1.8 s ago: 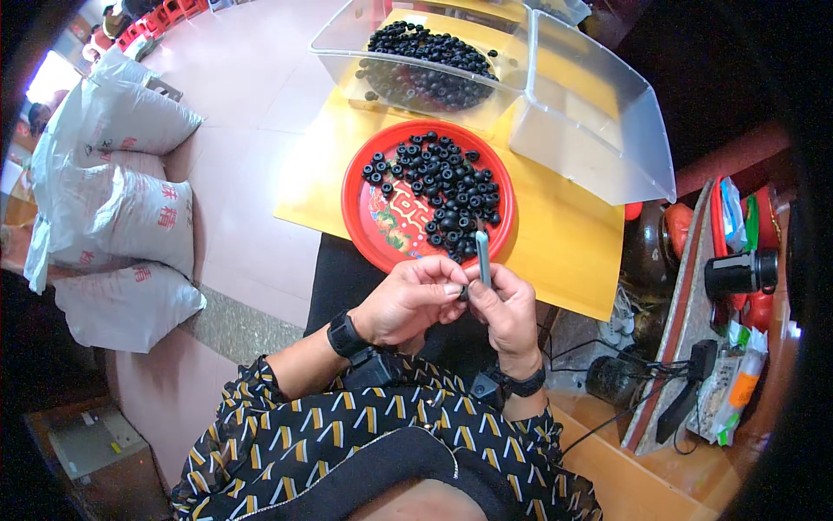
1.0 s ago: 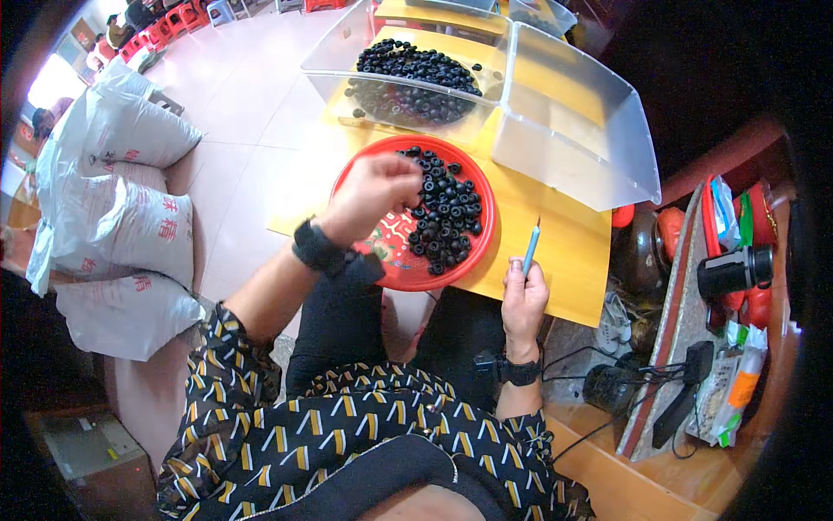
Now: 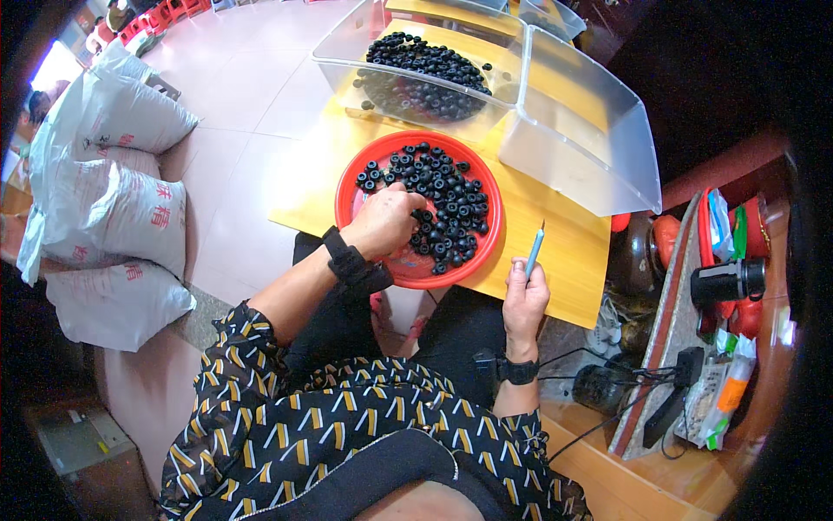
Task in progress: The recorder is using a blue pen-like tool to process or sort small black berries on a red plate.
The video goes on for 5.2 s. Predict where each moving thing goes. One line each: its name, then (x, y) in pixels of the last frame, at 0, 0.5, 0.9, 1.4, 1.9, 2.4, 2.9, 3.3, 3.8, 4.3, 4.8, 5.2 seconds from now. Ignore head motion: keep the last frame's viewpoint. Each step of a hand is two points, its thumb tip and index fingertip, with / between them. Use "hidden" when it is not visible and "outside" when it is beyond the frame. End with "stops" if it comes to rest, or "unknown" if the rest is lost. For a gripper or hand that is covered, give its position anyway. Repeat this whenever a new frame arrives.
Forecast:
light blue craft knife: (534, 254) (536, 252) (493, 265) (445, 273) (437, 305) (437, 303) (437, 303) (458, 283) (463, 278) (450, 272) (444, 304) (443, 303)
small black berry-like bead: (418, 215) (417, 254) (401, 278) (411, 297) (400, 274) (401, 275) (402, 279) (401, 306) (413, 293) (423, 301) (407, 277) (407, 280)
left hand: (412, 226)/(421, 210) (414, 261)/(424, 243) (390, 279)/(399, 264) (401, 296)/(410, 284) (388, 274)/(395, 262) (389, 275)/(396, 263) (390, 277)/(400, 266) (393, 310)/(404, 302) (402, 289)/(412, 283) (414, 297)/(422, 287) (392, 272)/(408, 266) (390, 274)/(408, 269)
right hand: (519, 264)/(512, 265) (520, 262)/(514, 261) (477, 280)/(475, 275) (423, 298)/(423, 294) (445, 320)/(448, 294) (446, 321)/(449, 295) (446, 320)/(451, 293) (470, 300)/(472, 280) (452, 298)/(453, 283) (431, 299)/(429, 286) (450, 317)/(454, 291) (450, 318)/(454, 292)

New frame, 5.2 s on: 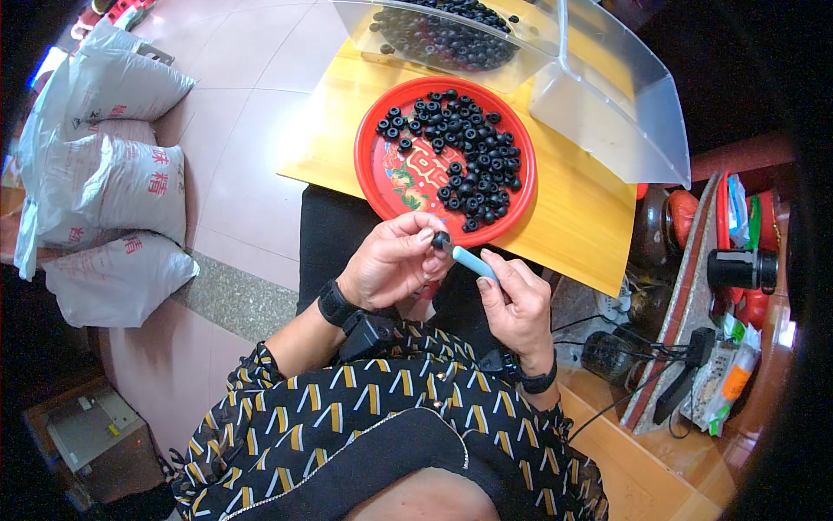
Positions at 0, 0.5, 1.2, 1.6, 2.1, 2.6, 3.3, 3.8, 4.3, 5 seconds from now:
light blue craft knife: (475, 264) (477, 268) (474, 270) (490, 245) (493, 228) (476, 259) (485, 237) (465, 261) (524, 233) (561, 204)
small black berry-like bead: (440, 240) (443, 245) (442, 250) (452, 254) (457, 254) (437, 230) (454, 254) (435, 233) (449, 216) hidden
left hand: (421, 232)/(441, 226) (428, 238)/(442, 234) (426, 243)/(440, 240) (441, 256)/(454, 240) (442, 255)/(454, 244) (422, 232)/(435, 217) (437, 253)/(450, 242) (419, 231)/(431, 219) (437, 211)/(447, 204) (453, 59)/(458, 69)
right hand: (481, 281)/(487, 254) (486, 282)/(492, 256) (483, 284)/(489, 258) (479, 265)/(479, 251) (472, 256)/(466, 245) (474, 272)/(482, 250) (471, 258)/(471, 243) (470, 278)/(479, 252) (522, 243)/(525, 226) (556, 220)/(544, 220)

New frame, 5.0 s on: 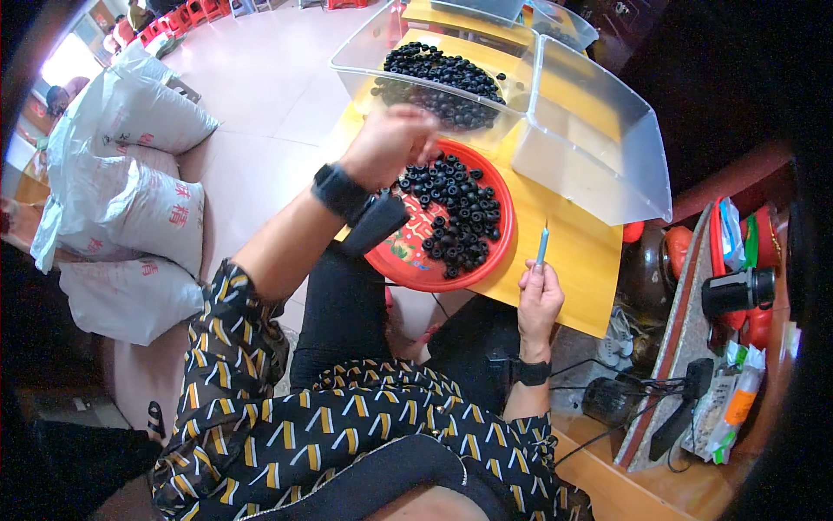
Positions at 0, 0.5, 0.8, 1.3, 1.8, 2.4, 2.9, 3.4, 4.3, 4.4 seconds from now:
light blue craft knife: (541, 250) (538, 251) (540, 250) (517, 265) (492, 281) (443, 308) (445, 308) (444, 311) (454, 279) (453, 278)
small black berry-like bead: hidden hidden (425, 232) (414, 267) (409, 275) (409, 280) (412, 282) (411, 289) (427, 302) (426, 303)
left hand: (432, 123)/(437, 131) (395, 214)/(395, 208) (422, 237)/(426, 233) (403, 265)/(418, 250) (395, 273)/(411, 261) (396, 277)/(411, 266) (399, 277)/(413, 270) (399, 281)/(415, 276) (417, 292)/(427, 293) (417, 292)/(427, 293)

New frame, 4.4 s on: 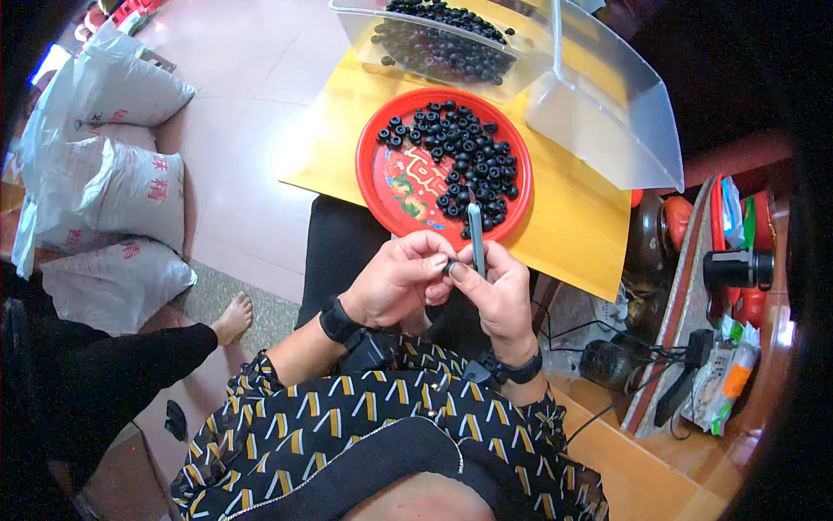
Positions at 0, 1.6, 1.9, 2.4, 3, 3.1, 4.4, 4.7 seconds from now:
light blue craft knife: (478, 238) (471, 271) (504, 247) (474, 242) (474, 244) (475, 259) (516, 243) (487, 241)
small black berry-like bead: (449, 266) (443, 247) (446, 254) (455, 270) (449, 253) (443, 243) (452, 272) (455, 250)
left hand: (440, 254)/(450, 255) (428, 245)/(443, 237) (435, 251)/(449, 245) (446, 261)/(455, 258) (438, 248)/(452, 240) (431, 241)/(445, 232) (438, 265)/(453, 253) (439, 250)/(454, 238)
right hand: (456, 265)/(459, 258) (490, 282)/(494, 262) (504, 266)/(506, 255) (461, 268)/(455, 254) (468, 267)/(465, 250) (480, 276)/(482, 254) (516, 263)/(520, 247) (482, 261)/(479, 249)

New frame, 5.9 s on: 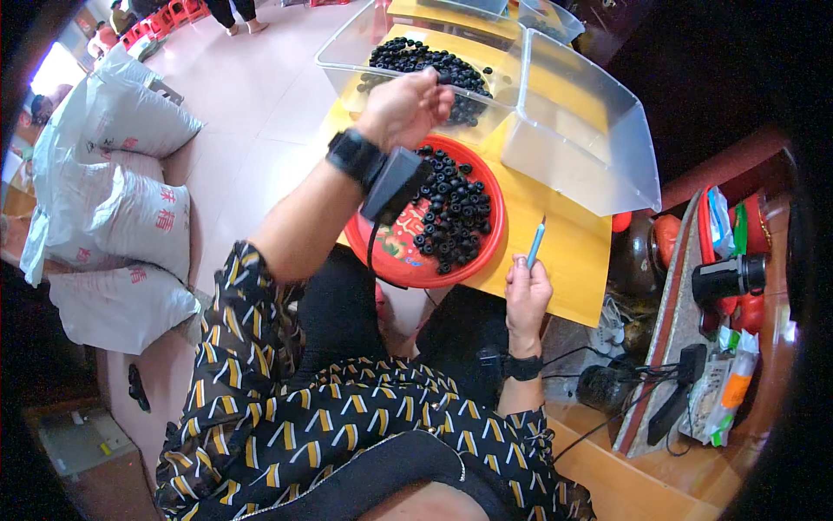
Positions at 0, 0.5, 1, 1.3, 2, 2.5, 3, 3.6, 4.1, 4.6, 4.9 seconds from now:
light blue craft knife: (535, 247) (534, 253) (530, 253) (530, 254) (453, 260) (440, 290) (442, 290) (483, 261) (450, 270) (463, 272) (467, 281)
small black berry-like bead: hidden hidden (449, 206) (426, 247) (425, 281) (411, 263) (411, 264) (414, 280) (432, 290) (434, 283) (434, 276)
left hand: (433, 74)/(443, 85) (444, 192)/(449, 175) (443, 211)/(444, 206) (417, 249)/(424, 236) (414, 280)/(426, 270) (399, 262)/(406, 251) (397, 265)/(408, 254) (404, 278)/(417, 278) (422, 288)/(432, 280) (425, 281)/(435, 273) (424, 276)/(435, 266)
right hand: (524, 261)/(516, 261) (520, 265)/(514, 264) (517, 265)/(511, 267) (515, 266)/(511, 267) (432, 281)/(434, 272) (451, 305)/(453, 278) (452, 308)/(457, 279) (484, 279)/(488, 260) (432, 291)/(436, 273) (456, 292)/(453, 274) (456, 296)/(456, 282)

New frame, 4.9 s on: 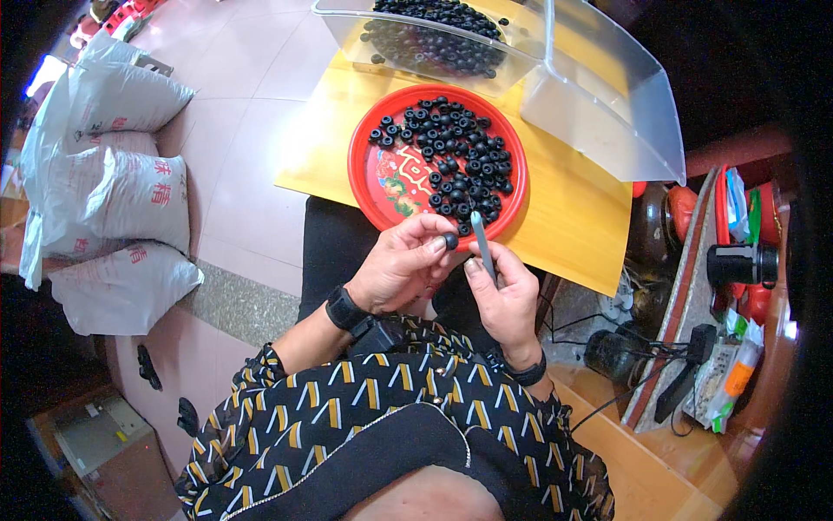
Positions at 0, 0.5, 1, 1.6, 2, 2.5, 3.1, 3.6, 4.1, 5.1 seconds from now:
light blue craft knife: (484, 246) (470, 260) (465, 261) (460, 260) (461, 259) (508, 223) (463, 227) (547, 198) (561, 202) (556, 203)
small black berry-like bead: (449, 241) (430, 233) (432, 235) (432, 234) (432, 234) (442, 266) (445, 254) (460, 198) hidden hidden
left hand: (438, 242)/(450, 229) (413, 227)/(430, 220) (416, 233)/(431, 222) (413, 232)/(430, 222) (414, 231)/(429, 222) (425, 256)/(441, 250) (431, 247)/(446, 239) (450, 189)/(455, 191) (462, 26)/(472, 39) (405, 189)/(410, 171)
right hand: (473, 262)/(473, 247) (473, 275)/(480, 254) (471, 276)/(479, 254) (472, 275)/(479, 253) (474, 273)/(481, 251) (510, 244)/(516, 231) (452, 251)/(447, 237) (535, 220)/(523, 218) (546, 217)/(537, 216) (541, 218)/(532, 219)

